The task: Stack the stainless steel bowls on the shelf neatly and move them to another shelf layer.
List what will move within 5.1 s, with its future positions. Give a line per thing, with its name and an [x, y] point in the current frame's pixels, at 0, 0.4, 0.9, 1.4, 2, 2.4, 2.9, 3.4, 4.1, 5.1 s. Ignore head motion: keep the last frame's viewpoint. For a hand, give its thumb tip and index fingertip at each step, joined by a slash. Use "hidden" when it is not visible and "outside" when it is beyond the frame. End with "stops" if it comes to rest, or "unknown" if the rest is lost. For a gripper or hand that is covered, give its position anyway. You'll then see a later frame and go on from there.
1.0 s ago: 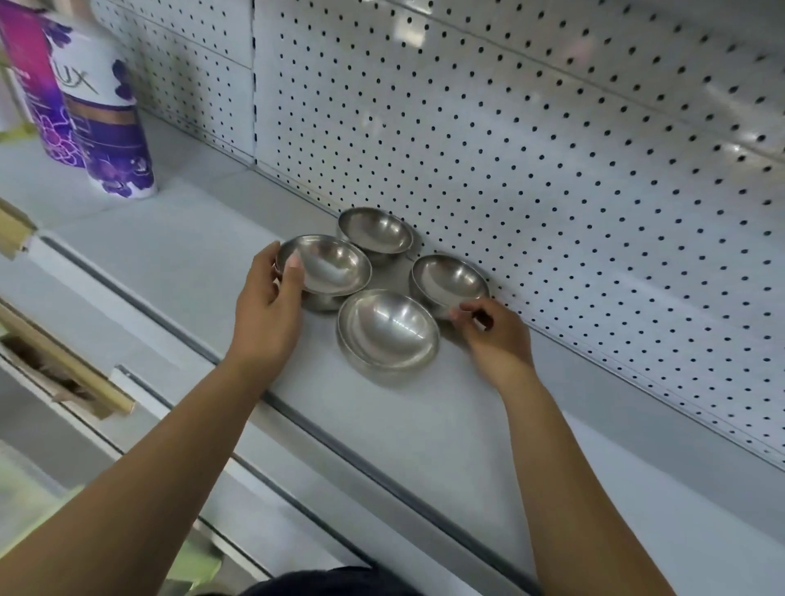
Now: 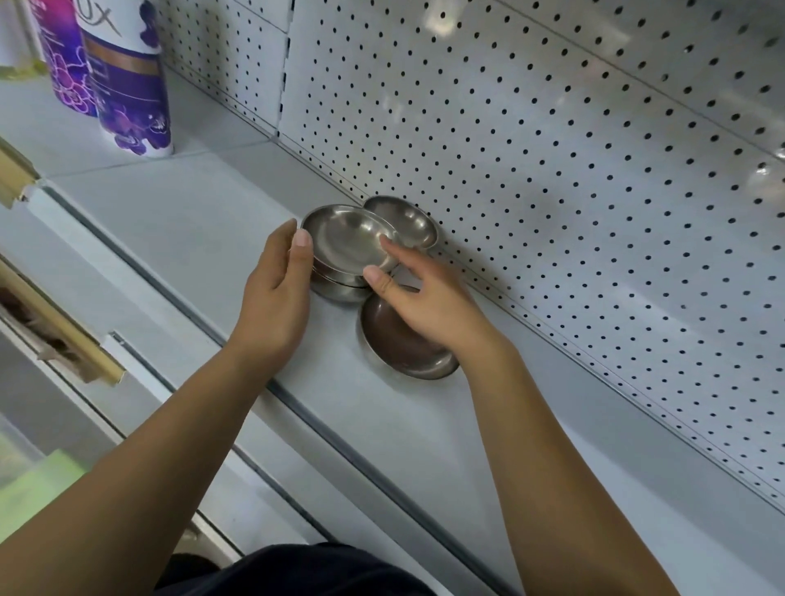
stainless steel bowl: [348, 242] [353, 244] [350, 244] [353, 246] [359, 271] [361, 274] [362, 274] [368, 280] [409, 309] [403, 312]
stainless steel bowl: [405, 222] [405, 222] [410, 229] [410, 211] [371, 236] [372, 234] [372, 236] [378, 240] [416, 265] [410, 297]
stainless steel bowl: [407, 335] [407, 335] [407, 335] [407, 335] [407, 335] [407, 335] [417, 341] [420, 343] [488, 261] [428, 258]
stainless steel bowl: [341, 284] [343, 282] [346, 288] [351, 289] [355, 295] [358, 294] [361, 294] [364, 298] [407, 326] [395, 328]
left hand: [302, 231]/[298, 216] [360, 274]/[329, 217] [347, 275]/[326, 231] [346, 271]/[317, 218] [349, 269]/[306, 214] [366, 260]/[332, 210] [376, 274]/[333, 205] [379, 279]/[338, 210] [424, 308]/[392, 235] [382, 266]/[369, 227]
right hand: [365, 268]/[379, 236] [425, 239]/[430, 231] [419, 257]/[430, 250] [436, 243]/[445, 233] [405, 269]/[413, 249] [409, 267]/[408, 238] [415, 396]/[445, 281] [411, 414]/[454, 281] [476, 301]/[547, 226] [423, 316]/[498, 245]

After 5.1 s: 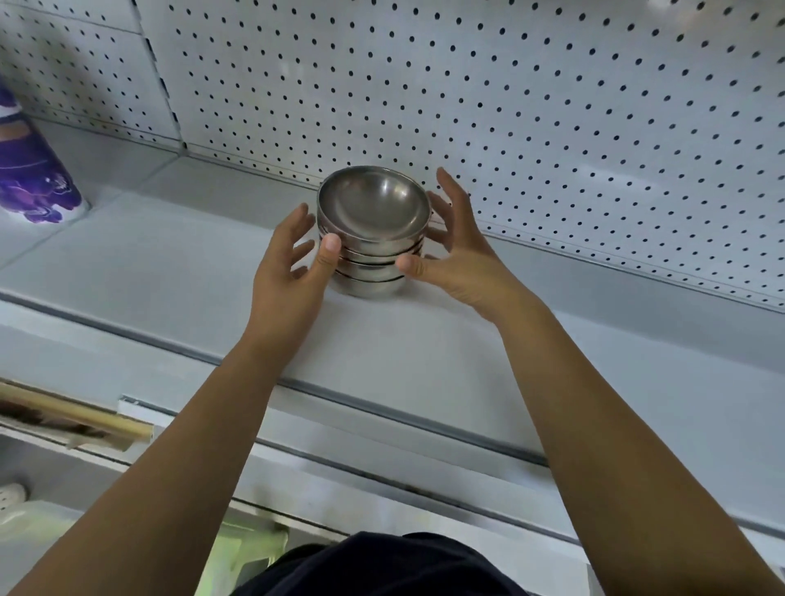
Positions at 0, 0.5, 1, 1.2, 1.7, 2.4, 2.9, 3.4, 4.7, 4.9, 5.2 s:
stainless steel bowl: [370, 270] [359, 272] [448, 328] [588, 396] outside hidden hidden hidden hidden hidden hidden
stainless steel bowl: [372, 254] [362, 258] [454, 314] [597, 382] outside hidden hidden hidden hidden hidden hidden
stainless steel bowl: [373, 211] [375, 212] [475, 257] [625, 313] outside hidden hidden hidden hidden hidden hidden
stainless steel bowl: [369, 288] [355, 288] [441, 342] [578, 410] outside hidden hidden hidden hidden hidden hidden
left hand: [332, 236]/[307, 205] [351, 223]/[342, 186] [450, 271]/[436, 224] [595, 341]/[586, 266] outside unknown
right hand: [388, 267]/[433, 173] [378, 283]/[418, 235] [466, 339]/[512, 275] [600, 404]/[651, 330] outside unknown

